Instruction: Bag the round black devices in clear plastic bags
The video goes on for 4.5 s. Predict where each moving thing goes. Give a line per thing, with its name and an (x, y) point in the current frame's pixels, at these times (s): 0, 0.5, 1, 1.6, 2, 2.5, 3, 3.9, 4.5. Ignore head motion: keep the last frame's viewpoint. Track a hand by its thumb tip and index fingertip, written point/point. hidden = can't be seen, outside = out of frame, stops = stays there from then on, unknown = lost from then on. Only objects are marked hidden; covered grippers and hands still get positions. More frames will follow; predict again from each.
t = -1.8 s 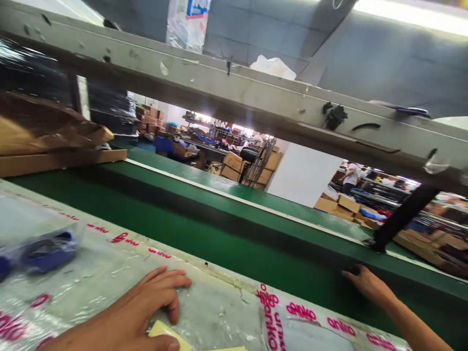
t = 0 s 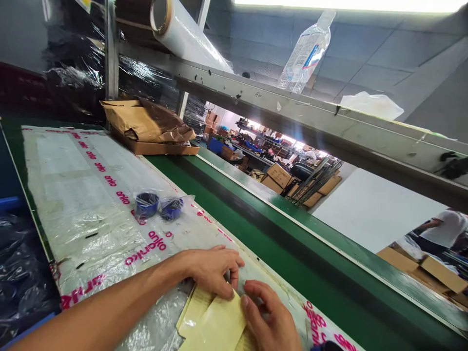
round black and blue device: (327, 347) (327, 347) (327, 347) (327, 347) (327, 347) (327, 347) (327, 347) (334, 350) outside
yellow sticker backing sheet: (218, 326) (228, 336) (224, 334) (222, 336) (222, 334) (223, 330) (234, 297) stops
small clear protective film: hidden hidden hidden hidden (242, 298) (250, 299) (345, 333) outside outside
left hand: (227, 300)/(231, 296) (235, 310)/(234, 303) (234, 306)/(235, 303) (234, 305)/(235, 303) (239, 307)/(236, 299) (236, 303)/(239, 295) (247, 272)/(247, 268) outside/(337, 341) outside
right hand: (247, 297)/(243, 292) (242, 297)/(240, 303) (246, 296)/(242, 309) (243, 297)/(241, 309) (245, 296)/(241, 305) (263, 293)/(255, 300) (367, 326)/(343, 320) outside/(354, 338) outside

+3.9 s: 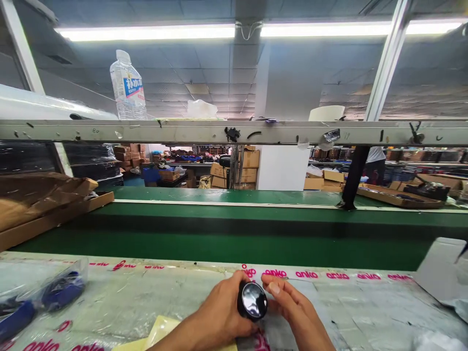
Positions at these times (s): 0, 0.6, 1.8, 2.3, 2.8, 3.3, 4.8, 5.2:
round black and blue device: (252, 300) (242, 309) (243, 309) (243, 309) (242, 309) (243, 310) stops
small clear protective film: (263, 291) (248, 305) (243, 302) (243, 303) (243, 303) (243, 304) (244, 307) (244, 308)
left hand: (254, 329)/(252, 291) (244, 327)/(257, 296) (239, 330)/(252, 288) stops
right hand: (271, 280)/(260, 279) (259, 295)/(253, 306) (254, 297)/(248, 314) (254, 296)/(248, 315) (255, 293)/(246, 310) (256, 295)/(245, 311) (247, 302)/(248, 316) (248, 301)/(249, 316)

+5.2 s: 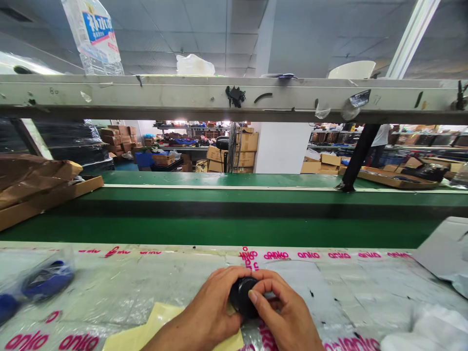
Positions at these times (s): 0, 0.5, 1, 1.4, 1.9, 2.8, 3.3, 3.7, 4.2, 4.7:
round black and blue device: (245, 297) (246, 297) (245, 296) (246, 299) (247, 299) (238, 281) (240, 285) (238, 285) (242, 287) (243, 290)
left hand: (243, 315)/(258, 281) (242, 313)/(256, 278) (239, 316)/(259, 276) (255, 322)/(263, 279) (254, 323)/(263, 278) (243, 311)/(241, 267) (241, 307)/(243, 265) (241, 310)/(243, 267) (237, 302)/(237, 247) (232, 311)/(243, 252)
right hand: (252, 287)/(252, 301) (251, 288)/(255, 287) (254, 282)/(252, 279) (251, 282)/(250, 282) (246, 289)/(248, 281) (260, 281)/(253, 273) (244, 306)/(247, 266) (247, 306)/(247, 268) (260, 292)/(261, 267) (247, 303)/(249, 272)

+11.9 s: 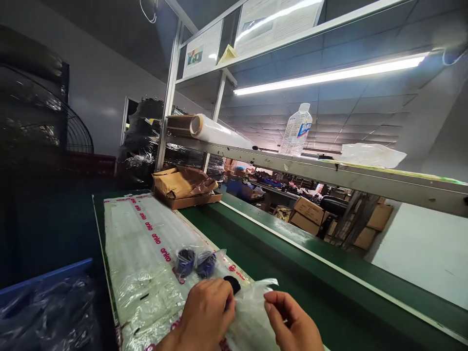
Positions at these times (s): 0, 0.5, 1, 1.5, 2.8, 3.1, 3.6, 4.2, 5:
round black and blue device: (232, 285) (232, 285) (232, 285) (232, 285) (232, 285) (232, 285) (232, 285) (241, 297) (255, 308)
clear plastic bag: (252, 314) (238, 267) (233, 271) (237, 277) (238, 269) (240, 268) (236, 293) (235, 293) (247, 300)
left hand: (226, 301)/(232, 308) (220, 264)/(221, 270) (213, 281)/(216, 285) (212, 292)/(214, 297) (225, 276)/(225, 282) (225, 273)/(226, 281) (215, 305)/(216, 314) (222, 301)/(223, 308) (238, 277)/(240, 273)

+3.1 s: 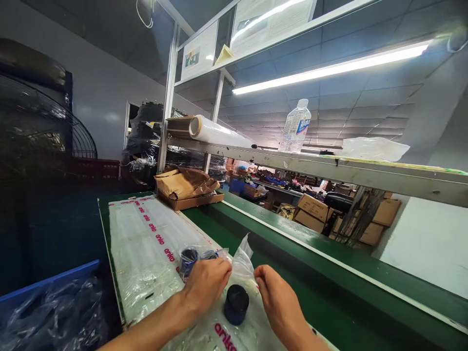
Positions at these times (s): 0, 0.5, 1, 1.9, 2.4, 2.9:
round black and blue device: (235, 304) (235, 304) (237, 294) (249, 300) (246, 300) (248, 318)
clear plastic bag: (242, 265) (239, 290) (238, 289) (249, 296) (248, 297) (249, 312)
left hand: (227, 270)/(228, 277) (218, 301)/(219, 309) (225, 297)/(226, 304) (239, 273)/(242, 269) (248, 324)/(248, 280) (254, 299)/(253, 299)
right hand: (259, 275)/(255, 281) (259, 316)/(249, 319) (254, 314)/(247, 319) (253, 309)/(247, 298) (269, 291)/(267, 293) (257, 304)/(254, 299)

